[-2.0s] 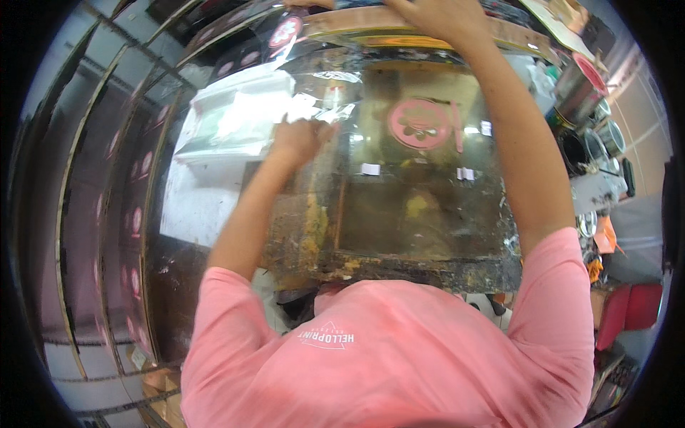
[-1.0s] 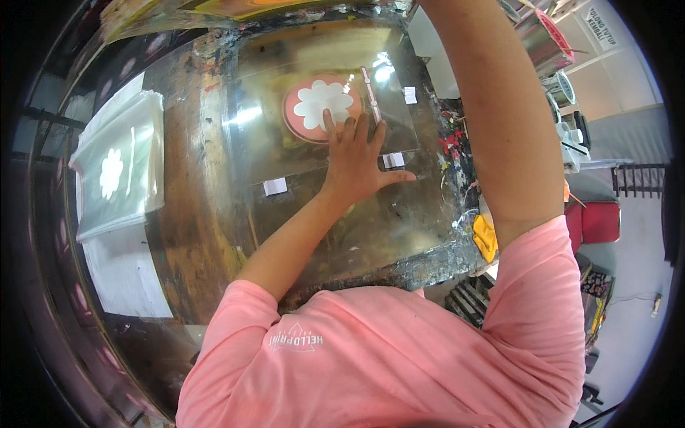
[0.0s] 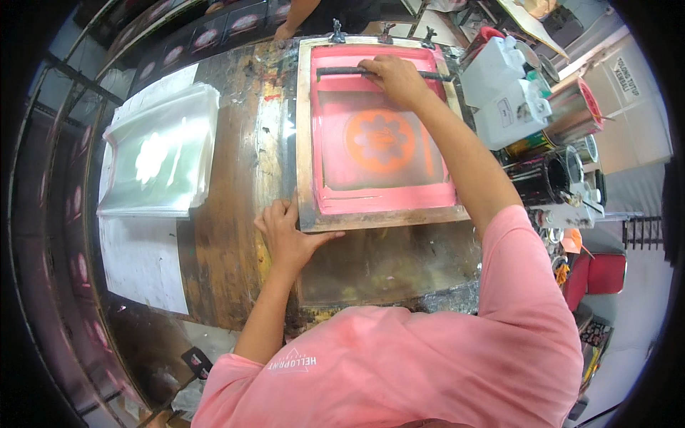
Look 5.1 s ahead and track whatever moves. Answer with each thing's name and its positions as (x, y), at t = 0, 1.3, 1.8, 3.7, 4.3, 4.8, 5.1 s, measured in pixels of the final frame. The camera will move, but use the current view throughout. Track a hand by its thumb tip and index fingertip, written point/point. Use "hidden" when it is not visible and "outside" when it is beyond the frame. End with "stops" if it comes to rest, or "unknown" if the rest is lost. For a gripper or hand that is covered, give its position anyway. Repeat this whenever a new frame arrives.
wooden screen printing frame: (380, 134) (413, 91) (396, 25) hidden (402, 79) (379, 135) (378, 135)
dark squeegee: (383, 73) (429, 57) hidden hidden hidden (396, 206) (383, 110)
clear plastic sheet with flower print: hidden (387, 159) (324, 104) hidden hidden hidden hidden
clear plastic sheet with flower print: (153, 156) (153, 156) (153, 156) (379, 139) (387, 153) hidden hidden
left hand: (338, 235)/(301, 206) (348, 201)/(290, 153) (221, 132)/(204, 113) (444, 225)/(417, 166) (342, 142)/(310, 112) (341, 233)/(300, 197) (341, 239)/(299, 200)
right hand: (370, 77)/(364, 67) (398, 51)/(430, 46) outside unknown

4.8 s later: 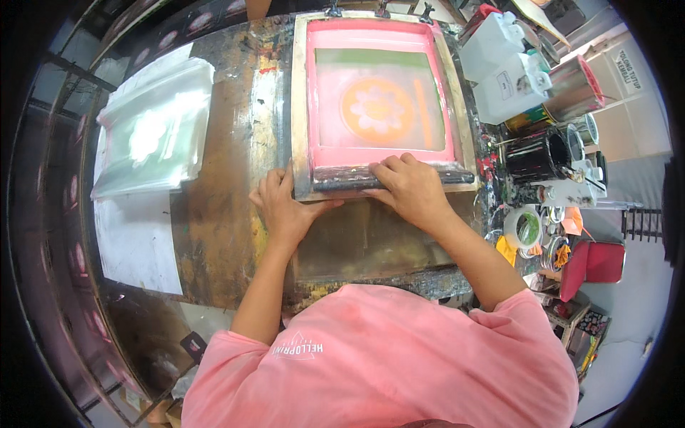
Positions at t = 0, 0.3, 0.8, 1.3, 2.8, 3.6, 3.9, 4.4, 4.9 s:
wooden screen printing frame: (377, 105) (375, 106) (380, 98) (393, 11) outside (347, 1) (376, 12) (378, 100) (373, 109)
dark squeegee: (394, 177) (380, 82) (403, 154) outside outside hidden hidden (389, 87) (377, 63)
clear plastic sheet with flower print: hidden hidden hidden (377, 112) (146, 44) hidden hidden hidden hidden
clear plastic sheet with flower print: (149, 135) (149, 135) (149, 135) (149, 135) (193, 119) (376, 109) (383, 112) hidden hidden
left hand: (337, 205)/(296, 168) (337, 211)/(294, 171) (339, 193)/(292, 156) (356, 189)/(297, 142) (227, 134)/(222, 137) (430, 203)/(412, 140) (407, 151)/(373, 100) (337, 202)/(296, 168) (335, 210)/(295, 179)
right hand: (370, 189)/(376, 167) (358, 93)/(367, 78) (375, 156)/(388, 139) outside outside outside outside (378, 94)/(366, 79) (354, 71)/(361, 58)

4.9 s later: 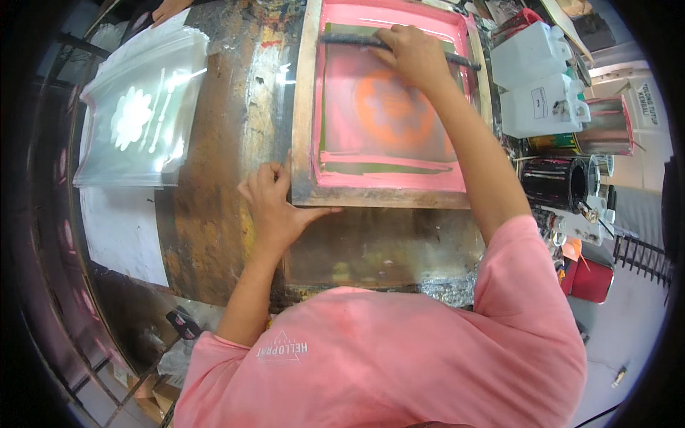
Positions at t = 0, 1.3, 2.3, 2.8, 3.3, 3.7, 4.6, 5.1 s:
wooden screen printing frame: (391, 102) outside outside outside outside outside (454, 9) (397, 101)
dark squeegee: (400, 48) hidden outside outside hidden hidden hidden (408, 182)
clear plastic sheet with flower print: hidden (398, 108) (136, 39) (136, 39) hidden hidden hidden hidden
clear plastic sheet with flower print: (133, 117) (133, 117) (133, 117) (136, 110) (231, 98) (395, 99) (408, 119) hidden
left hand: (335, 211)/(293, 173) (359, 161)/(314, 114) (157, 148)/(149, 124) (146, 142)/(144, 122) (287, 123)/(278, 102) (449, 201)/(436, 126) (410, 156)/(389, 115) (337, 199)/(293, 161)

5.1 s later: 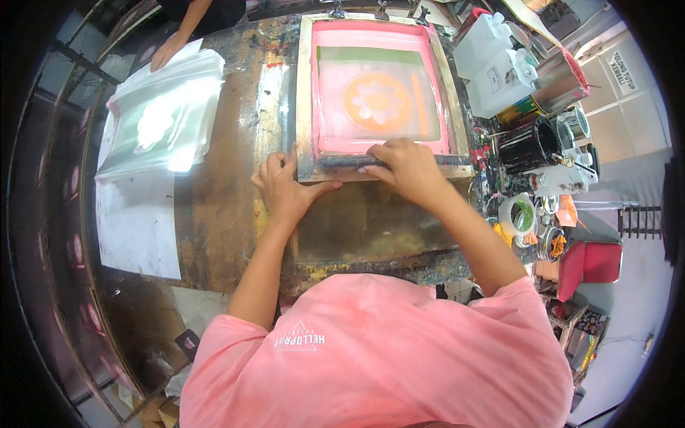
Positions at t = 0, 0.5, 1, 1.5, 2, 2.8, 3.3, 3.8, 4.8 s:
wooden screen printing frame: (377, 98) (373, 98) (382, 86) outside outside outside outside (394, 4) outside
dark squeegee: (394, 162) (378, 59) (407, 140) hidden hidden outside outside hidden hidden
clear plastic sheet with flower print: hidden hidden hidden (379, 99) (288, 71) (127, 62) (127, 62) hidden hidden
clear plastic sheet with flower print: (156, 122) (156, 122) (156, 122) (156, 122) (156, 122) (160, 122) (242, 106) (377, 95) (379, 102)
left hand: (337, 185)/(297, 156) (338, 195)/(295, 151) (335, 160)/(288, 126) (350, 173)/(307, 130) (205, 103)/(185, 88) (168, 154)/(164, 144) (270, 118)/(265, 116) (429, 175)/(402, 119) (430, 178)/(409, 138)
right hand: (370, 171)/(378, 155) (353, 65)/(361, 55) (375, 141)/(388, 123) outside outside outside outside outside outside

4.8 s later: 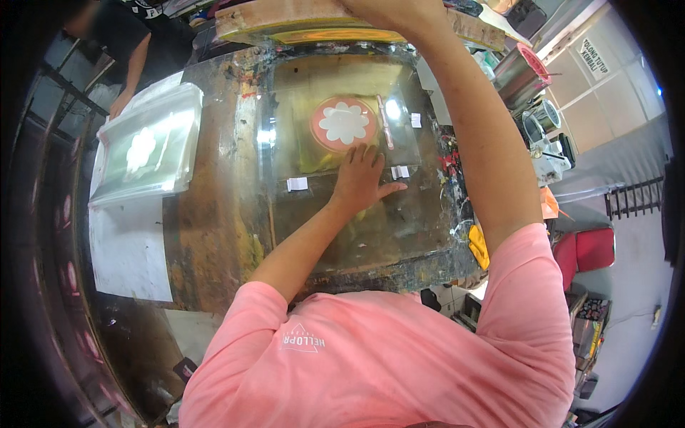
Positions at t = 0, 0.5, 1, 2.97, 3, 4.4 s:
wooden screen printing frame: (348, 24) (342, 81) (340, 117) (341, 17) stops
dark squeegee: hidden (365, 70) (343, 66) outside outside hidden
clear plastic sheet with flower print: (345, 122) (344, 130) hidden (267, 101) (251, 103) (104, 75)
clear plastic sheet with flower print: (142, 149) (142, 149) (142, 149) (142, 149) (142, 149) (224, 133)
left hand: (401, 189)/(378, 154) (296, 130)/(267, 106) (314, 211)/(275, 183) (212, 126)/(193, 117) (194, 132)/(176, 125) (278, 155)/(264, 146)
right hand: outside (342, 81)/(346, 59) (328, 70)/(326, 64) outside outside outside

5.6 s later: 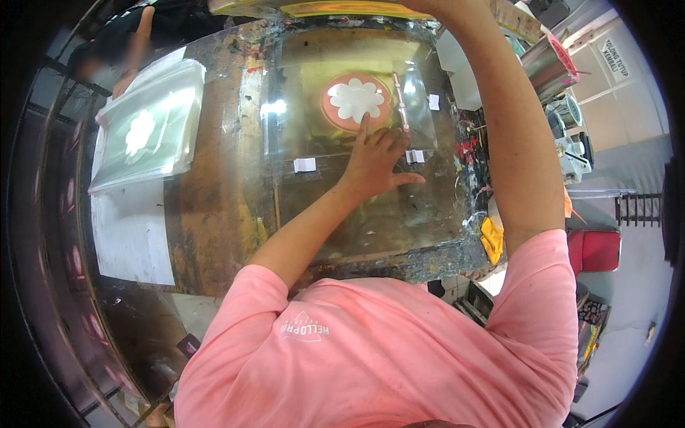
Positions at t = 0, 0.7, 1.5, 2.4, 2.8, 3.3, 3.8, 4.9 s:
wooden screen printing frame: (359, 7) (355, 95) (353, 87) outside outside outside outside (298, 9)
dark squeegee: hidden (376, 160) (376, 127) (365, 12) outside outside hidden hidden
clear plastic sheet with flower print: (355, 101) hidden hidden (349, 70) (173, 80) (118, 64) (118, 64) hidden
clear plastic sheet with flower print: (140, 132) (140, 132) (140, 132) (140, 132) (140, 132) (137, 138) (226, 111) (357, 101)
left hand: (418, 175)/(406, 124) (320, 189)/(280, 151) (322, 185)/(275, 144) (309, 112)/(274, 87) (144, 116)/(125, 111) (158, 160)/(150, 148) (277, 127)/(267, 122) (416, 183)/(397, 135)
right hand: outside (356, 174)/(361, 155) (351, 130)/(363, 117) outside outside outside outside outside

